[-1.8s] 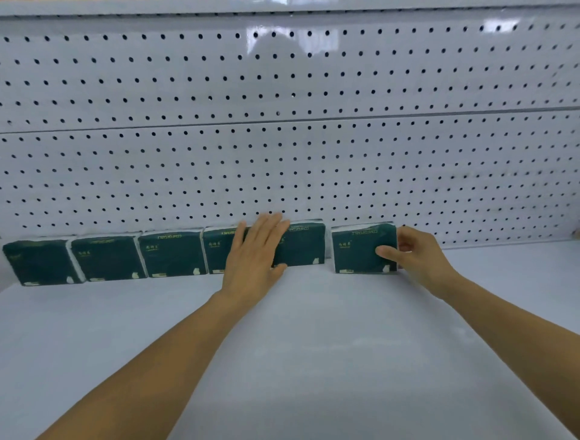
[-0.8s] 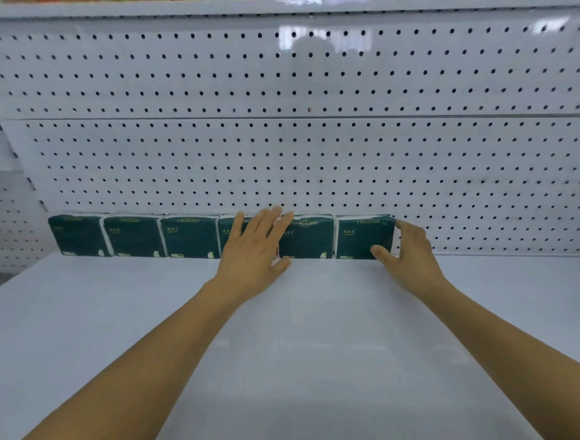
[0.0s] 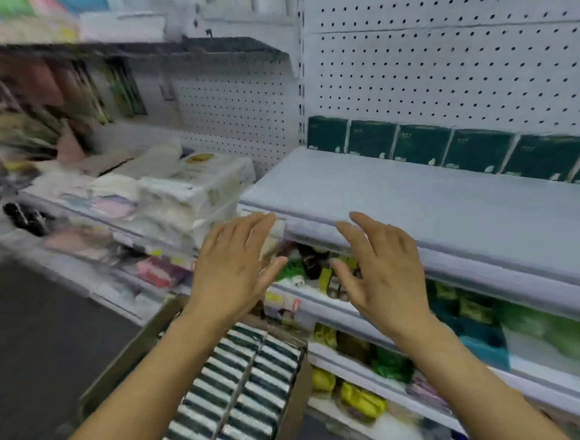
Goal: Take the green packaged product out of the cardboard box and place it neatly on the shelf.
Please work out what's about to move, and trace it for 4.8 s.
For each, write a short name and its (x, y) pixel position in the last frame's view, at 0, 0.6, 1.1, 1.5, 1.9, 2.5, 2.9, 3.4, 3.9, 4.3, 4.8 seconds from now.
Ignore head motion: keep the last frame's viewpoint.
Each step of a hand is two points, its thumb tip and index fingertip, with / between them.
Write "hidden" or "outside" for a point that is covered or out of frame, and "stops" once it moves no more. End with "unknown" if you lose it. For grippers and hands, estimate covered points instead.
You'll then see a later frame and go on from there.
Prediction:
green tissue pack: hidden hidden (193, 341) (195, 342) (189, 326) (245, 267) (390, 219) outside outside outside outside
green tissue pack: hidden (177, 372) (177, 372) (187, 365) (152, 354) (191, 273) (315, 221) outside outside outside outside
left hand: (282, 254)/(268, 218) (134, 378)/(126, 356) (169, 375)/(162, 385) (189, 360)/(180, 388) (154, 353)/(149, 356) (207, 273)/(198, 266) (325, 221)/(309, 209) outside/(554, 199) outside outside outside
right hand: (337, 256)/(344, 226) (201, 353)/(203, 342) (202, 341)/(206, 333) (199, 353)/(209, 335) (201, 320)/(203, 317) (255, 280)/(266, 255) (404, 238)/(416, 208) outside outside outside outside

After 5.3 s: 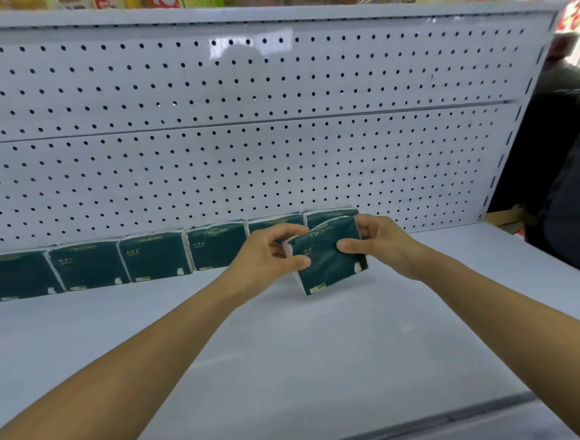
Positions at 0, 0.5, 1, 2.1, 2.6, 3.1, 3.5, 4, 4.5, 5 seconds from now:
green tissue pack: (328, 255) (400, 234) (382, 222) (402, 263) hidden hidden hidden hidden hidden hidden
left hand: (313, 260)/(311, 227) (330, 242)/(334, 202) (314, 252)/(328, 214) (219, 389)/(187, 320) outside unknown
right hand: (337, 244)/(333, 230) (414, 233)/(413, 224) (394, 217)/(404, 208) (277, 368)/(281, 304) outside outside outside outside outside outside

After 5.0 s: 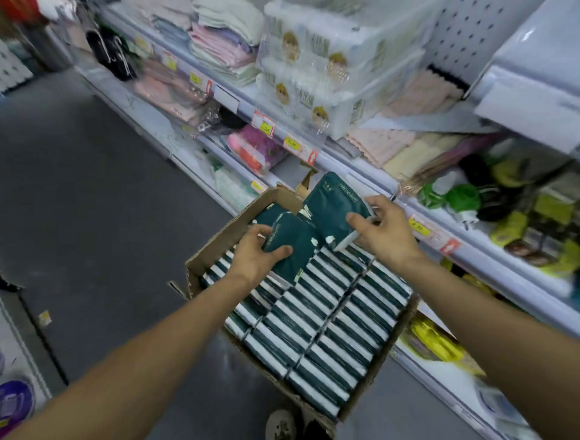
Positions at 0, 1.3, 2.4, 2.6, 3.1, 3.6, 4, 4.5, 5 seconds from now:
green tissue pack: (336, 210) outside outside outside stops
green tissue pack: (292, 243) outside outside outside outside outside outside outside outside
left hand: (293, 247)/(275, 233) outside outside outside outside outside outside outside outside
right hand: (347, 211)/(356, 206) outside outside outside outside outside outside outside outside

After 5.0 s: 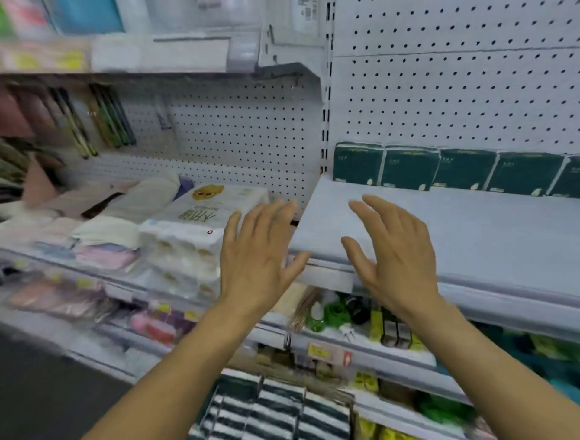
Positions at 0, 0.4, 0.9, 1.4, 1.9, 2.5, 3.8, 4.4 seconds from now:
green tissue pack: hidden hidden (215, 398) (230, 387) (230, 387) (242, 359) (494, 191) (464, 174)
green tissue pack: hidden hidden (170, 412) (193, 396) (190, 401) (179, 365) (408, 184) (418, 185)
left hand: (305, 249)/(289, 203) (176, 392)/(165, 346) outside/(136, 435) (191, 410)/(178, 424) (189, 398)/(182, 417) (167, 366)/(165, 364) (405, 177)/(396, 180) (416, 177)/(408, 180)
right hand: (348, 235)/(355, 205) (241, 396)/(241, 365) (223, 436)/(220, 414) (243, 391)/(244, 369) (239, 392)/(244, 374) (258, 359)/(256, 343) (514, 195)/(510, 169) (482, 178)/(480, 156)

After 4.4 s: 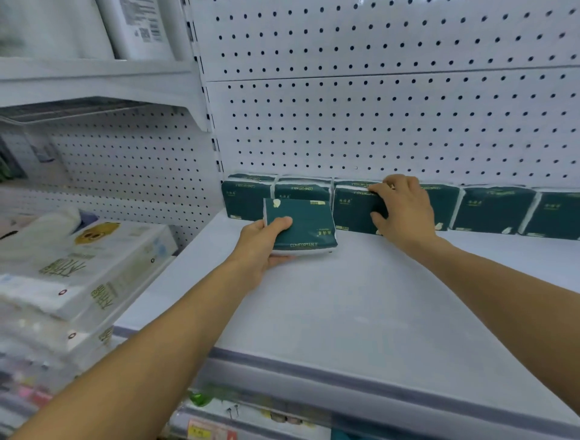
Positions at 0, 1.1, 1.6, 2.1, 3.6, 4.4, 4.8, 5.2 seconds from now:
green tissue pack: (300, 226) (446, 220) (428, 214) stops
left hand: (291, 219)/(289, 221) (366, 222)/(370, 176) (365, 219)/(367, 176) (369, 224)/(369, 173) outside outside outside outside
right hand: (378, 213)/(376, 188) (471, 222)/(480, 222) (452, 211)/(464, 208) (447, 224)/(478, 206) outside outside outside outside

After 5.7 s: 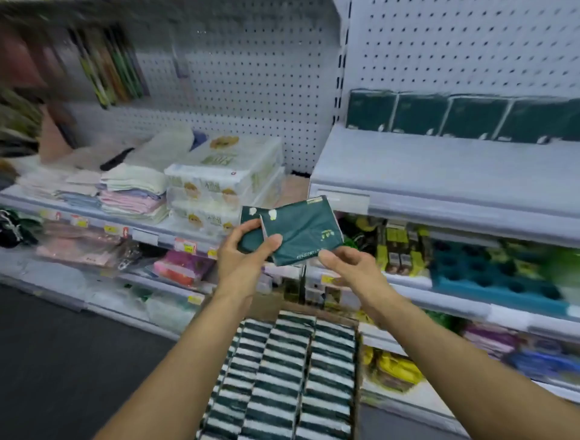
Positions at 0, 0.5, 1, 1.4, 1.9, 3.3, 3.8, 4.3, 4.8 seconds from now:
green tissue pack: (302, 230) (522, 133) outside outside outside outside stops
green tissue pack: (254, 227) (440, 133) (574, 127) (566, 112) (560, 114) outside outside outside outside
left hand: (280, 238)/(264, 222) (436, 130)/(420, 120) (552, 132)/(559, 113) (549, 116)/(558, 96) (545, 117)/(558, 93) outside outside outside (518, 218)/(482, 180)
right hand: (320, 250)/(320, 257) (535, 136)/(538, 139) outside outside outside outside outside outside outside

